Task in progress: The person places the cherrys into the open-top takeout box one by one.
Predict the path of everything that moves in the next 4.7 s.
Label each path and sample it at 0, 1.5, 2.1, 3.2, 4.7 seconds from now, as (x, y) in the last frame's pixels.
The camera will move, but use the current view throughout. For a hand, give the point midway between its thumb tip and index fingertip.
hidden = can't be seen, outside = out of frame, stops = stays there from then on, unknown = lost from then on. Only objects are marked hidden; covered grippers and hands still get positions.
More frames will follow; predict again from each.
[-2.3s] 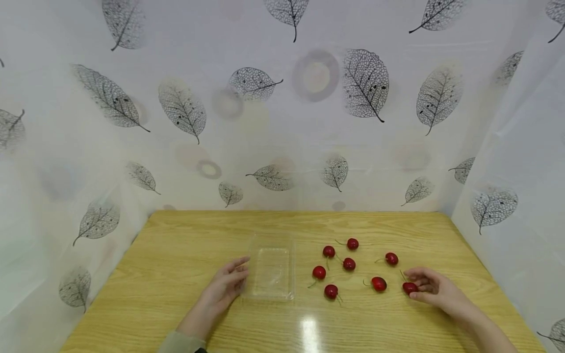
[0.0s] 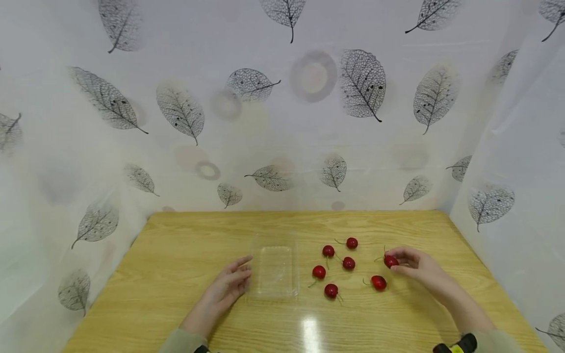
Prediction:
red cherry: (391, 261) (321, 246) (296, 254) (280, 268) (279, 279)
right hand: (388, 262) (319, 247) (294, 255) (277, 270) (275, 281)

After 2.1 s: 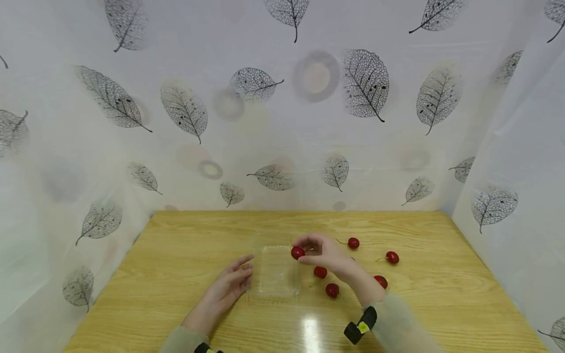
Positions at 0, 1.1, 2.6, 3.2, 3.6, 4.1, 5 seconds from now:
red cherry: (298, 253) (281, 267) (281, 277) (287, 276) (285, 281) stops
right hand: (296, 254) (278, 269) (276, 280) (276, 276) (278, 271) (288, 261) (330, 239)

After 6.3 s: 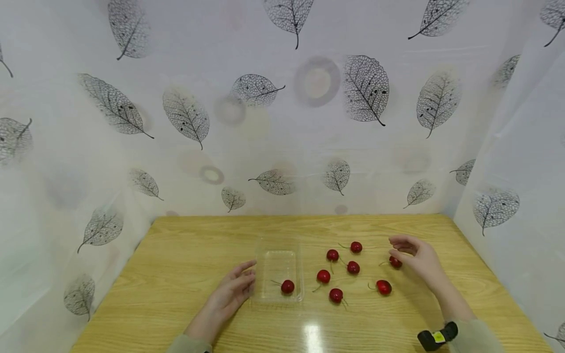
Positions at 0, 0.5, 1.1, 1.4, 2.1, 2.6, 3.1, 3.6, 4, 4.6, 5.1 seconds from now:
red cherry: (395, 262) (395, 262) (395, 262) (395, 262) (395, 261) (395, 261) (395, 260) (393, 257) (384, 249) (365, 241) (348, 242)
right hand: (390, 246) (399, 250) (399, 253) (397, 254) (395, 259) (394, 261) (395, 259) (393, 256) (384, 249) (364, 240) (347, 241)

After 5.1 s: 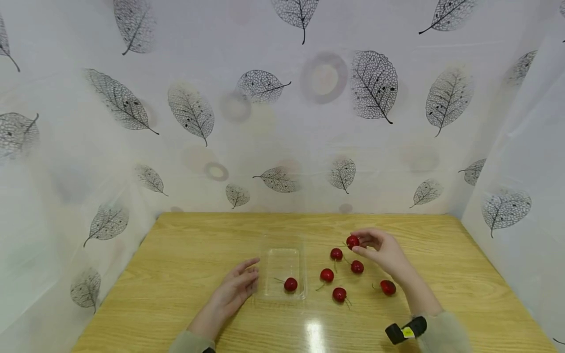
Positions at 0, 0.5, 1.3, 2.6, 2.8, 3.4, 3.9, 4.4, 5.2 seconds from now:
red cherry: (353, 242) (339, 244) (317, 253) (293, 267) (292, 269) (291, 275) (291, 275) (285, 252) (285, 252)
right hand: (352, 241) (340, 244) (316, 253) (291, 268) (290, 270) (290, 276) (290, 276) (290, 274) (299, 261)

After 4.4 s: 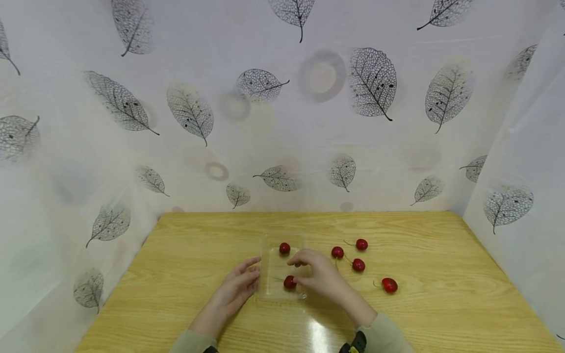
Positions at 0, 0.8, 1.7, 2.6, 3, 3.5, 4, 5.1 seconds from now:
right hand: (291, 273) (299, 260) (330, 240) (358, 241) (370, 243) (381, 251) (385, 264) (386, 282)

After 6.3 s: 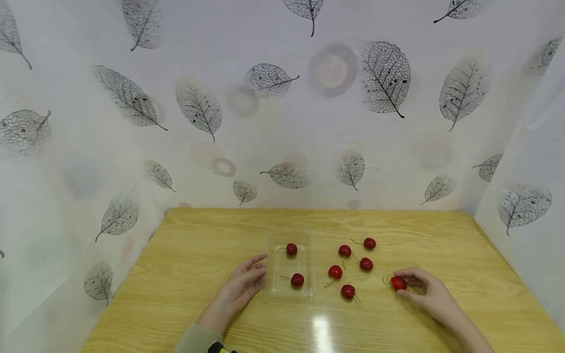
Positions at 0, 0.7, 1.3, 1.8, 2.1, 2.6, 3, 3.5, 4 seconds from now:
red cherry: (398, 283) (395, 276) (378, 262) (360, 255) (349, 252) (331, 250) (319, 248) (306, 250) (299, 256)
right hand: (395, 284) (393, 276) (375, 262) (358, 254) (347, 251) (329, 250) (318, 248) (304, 250) (296, 256)

